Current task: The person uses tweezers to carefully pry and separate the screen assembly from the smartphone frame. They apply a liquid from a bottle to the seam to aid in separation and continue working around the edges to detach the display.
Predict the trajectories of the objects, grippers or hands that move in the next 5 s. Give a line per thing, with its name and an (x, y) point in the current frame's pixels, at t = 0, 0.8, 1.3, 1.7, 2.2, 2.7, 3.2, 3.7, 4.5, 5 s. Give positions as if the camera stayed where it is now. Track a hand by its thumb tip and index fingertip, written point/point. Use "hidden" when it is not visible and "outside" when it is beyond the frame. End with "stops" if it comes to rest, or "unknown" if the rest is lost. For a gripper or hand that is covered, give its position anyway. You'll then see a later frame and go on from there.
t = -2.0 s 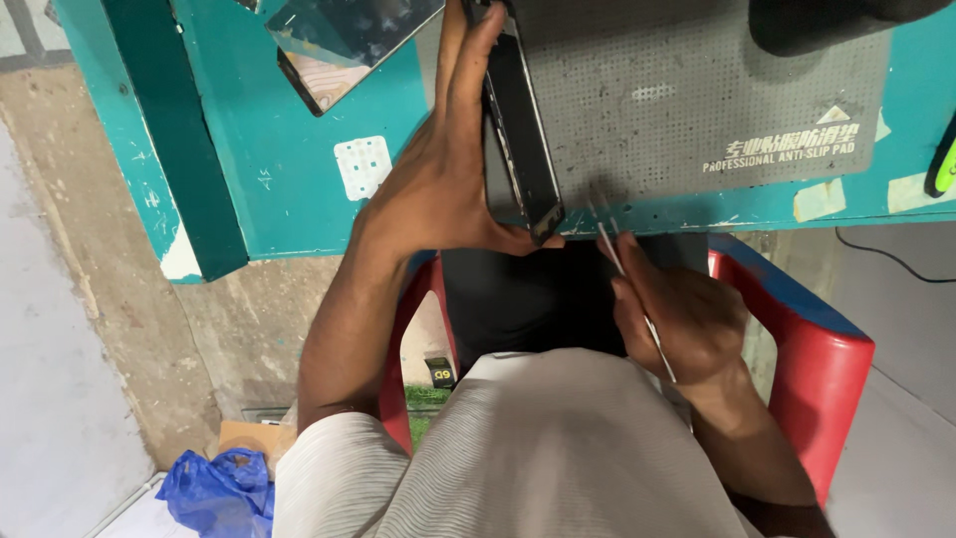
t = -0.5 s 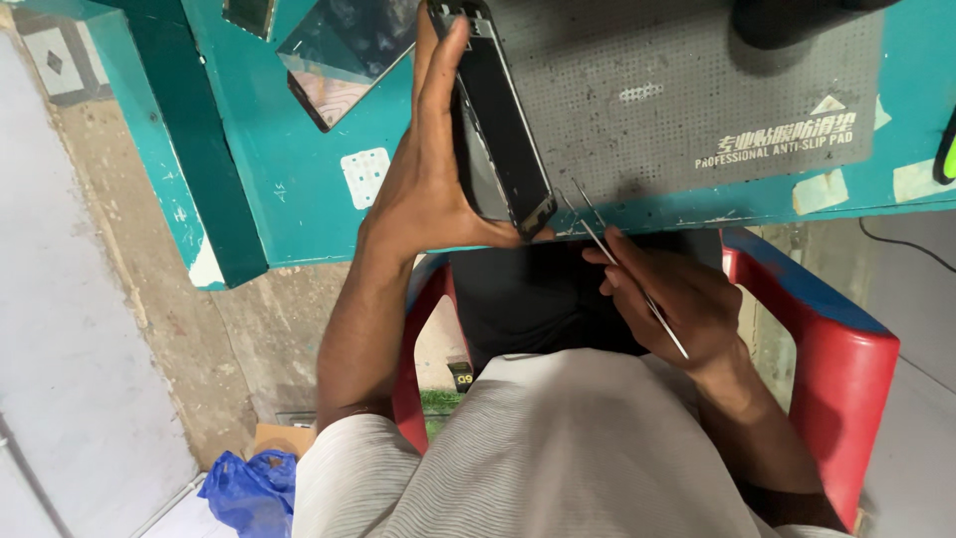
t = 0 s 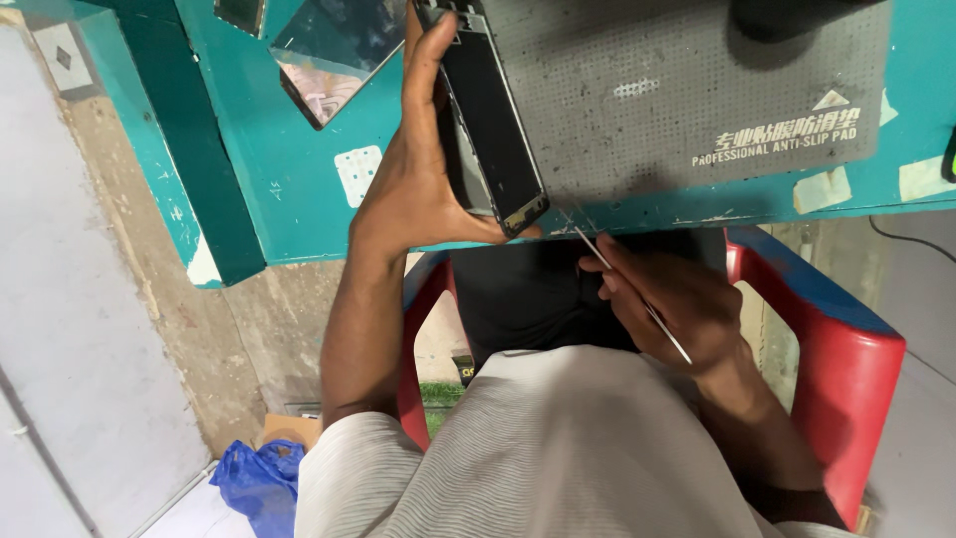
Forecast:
black smartphone with exposed screen: (490, 120) (465, 119) (484, 197) (458, 180) stops
metal tweezers: (624, 281) (637, 264) (630, 253) (619, 257) (595, 275) (584, 261) (577, 204) (587, 189) stops
left hand: (532, 243)/(431, 36) (521, 191)/(449, 172) (526, 249)/(434, 255) (519, 233)/(421, 236) (518, 231)/(417, 228) (518, 229)/(421, 228) (519, 226)/(425, 224) (517, 222)/(419, 227) (512, 219)/(415, 217) (515, 220)/(410, 217)
right hand: (613, 269)/(606, 233) (627, 253)/(623, 216) (617, 249)/(614, 209) (605, 259)/(609, 208) (577, 266)/(577, 234) (562, 253)/(561, 210) (561, 193)/(547, 151) (565, 172)/(549, 138) (569, 171)/(555, 137) (562, 168)/(552, 131)

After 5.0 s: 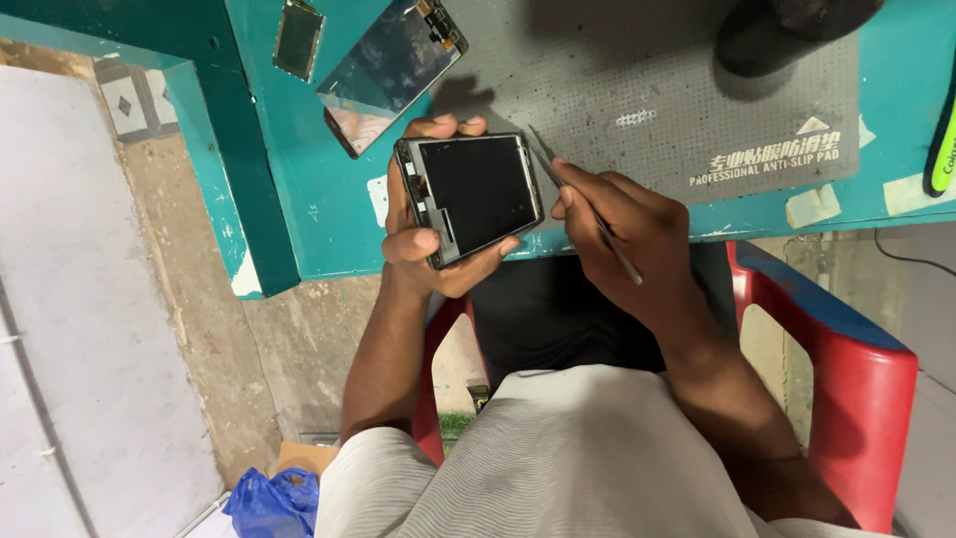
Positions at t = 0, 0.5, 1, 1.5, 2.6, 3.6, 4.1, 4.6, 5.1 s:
metal tweezers: (586, 205) (676, 135) (628, 81) (611, 60) (631, 75) (605, 47) stops
left hand: (523, 238)/(432, 226) (522, 239)/(427, 219) (527, 237)/(431, 222) (525, 238)/(435, 213) (526, 238)/(442, 208) (524, 234)/(432, 210) stops
right hand: (565, 192)/(556, 159) (604, 144)/(613, 142) (546, 147)/(565, 115) (545, 125)/(571, 81) (546, 119)/(570, 97) (537, 113)/(559, 88) (540, 114)/(561, 95) (538, 129)/(548, 107) (538, 115)/(550, 95)

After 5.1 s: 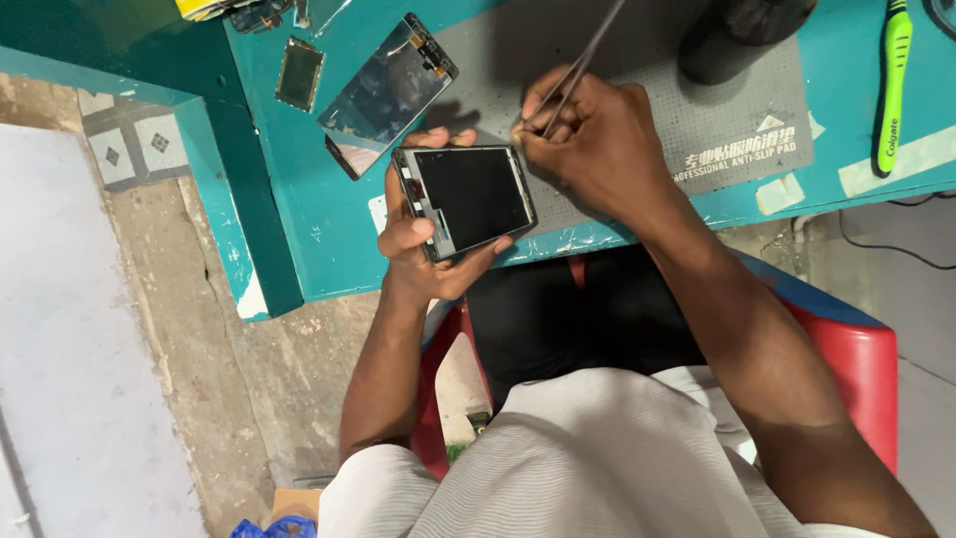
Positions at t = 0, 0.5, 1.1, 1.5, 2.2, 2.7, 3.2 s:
metal tweezers: (575, 73) (574, 75) (578, 79) (570, 81) (581, 92) (595, 90) (624, 56)
left hand: (515, 236)/(434, 217) (516, 237)/(436, 219) (519, 241)/(439, 224) (519, 244)/(438, 225) (519, 241)/(438, 221) (518, 241)/(437, 217) (513, 263)/(404, 227)
right hand: (522, 133)/(531, 116) (517, 136)/(528, 121) (522, 137)/(533, 117) (522, 140)/(529, 123) (513, 143)/(523, 130) (516, 141)/(527, 129) (536, 108)/(569, 31)

